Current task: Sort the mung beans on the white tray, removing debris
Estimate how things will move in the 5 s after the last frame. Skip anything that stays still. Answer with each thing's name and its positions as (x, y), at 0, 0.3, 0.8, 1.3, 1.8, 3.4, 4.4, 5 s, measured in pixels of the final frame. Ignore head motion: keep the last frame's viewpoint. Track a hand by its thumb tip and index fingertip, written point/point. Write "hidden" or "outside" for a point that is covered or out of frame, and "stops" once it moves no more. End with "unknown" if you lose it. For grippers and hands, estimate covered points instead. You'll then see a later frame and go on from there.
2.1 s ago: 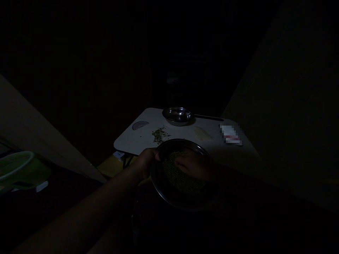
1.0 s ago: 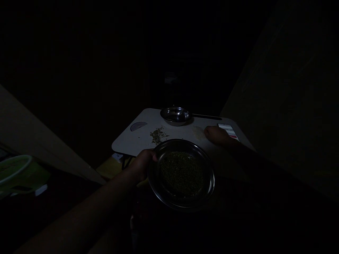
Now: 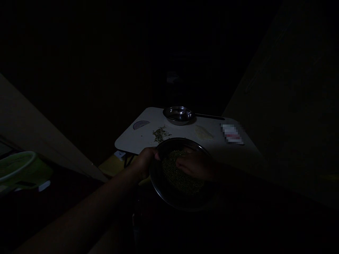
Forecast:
right hand: (180, 166)/(180, 169) (181, 166)/(181, 169) (181, 148)/(186, 153) (181, 171)/(180, 174) (180, 179)/(182, 183) (180, 174)/(172, 174) (180, 168)/(178, 169) (180, 169)/(178, 171)

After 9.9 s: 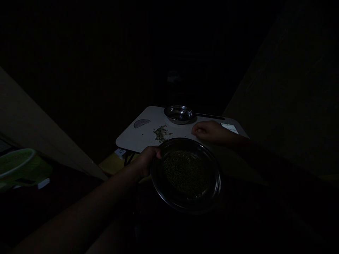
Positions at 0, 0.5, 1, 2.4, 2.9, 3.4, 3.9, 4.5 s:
right hand: (195, 136)/(192, 138) (206, 128)/(206, 132) (184, 153)/(183, 155) (203, 126)/(200, 128) (192, 135)/(189, 136) (177, 162)/(176, 162) (176, 159)/(175, 160) (190, 131)/(190, 135)

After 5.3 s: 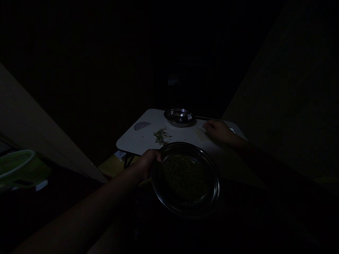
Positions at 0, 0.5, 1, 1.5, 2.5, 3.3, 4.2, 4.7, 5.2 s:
right hand: (206, 127)/(202, 128) (181, 164)/(180, 166) (179, 165)/(179, 166) (186, 140)/(189, 144) (197, 131)/(194, 131) (178, 172)/(172, 174) (173, 172)/(173, 175) (194, 131)/(192, 133) unknown

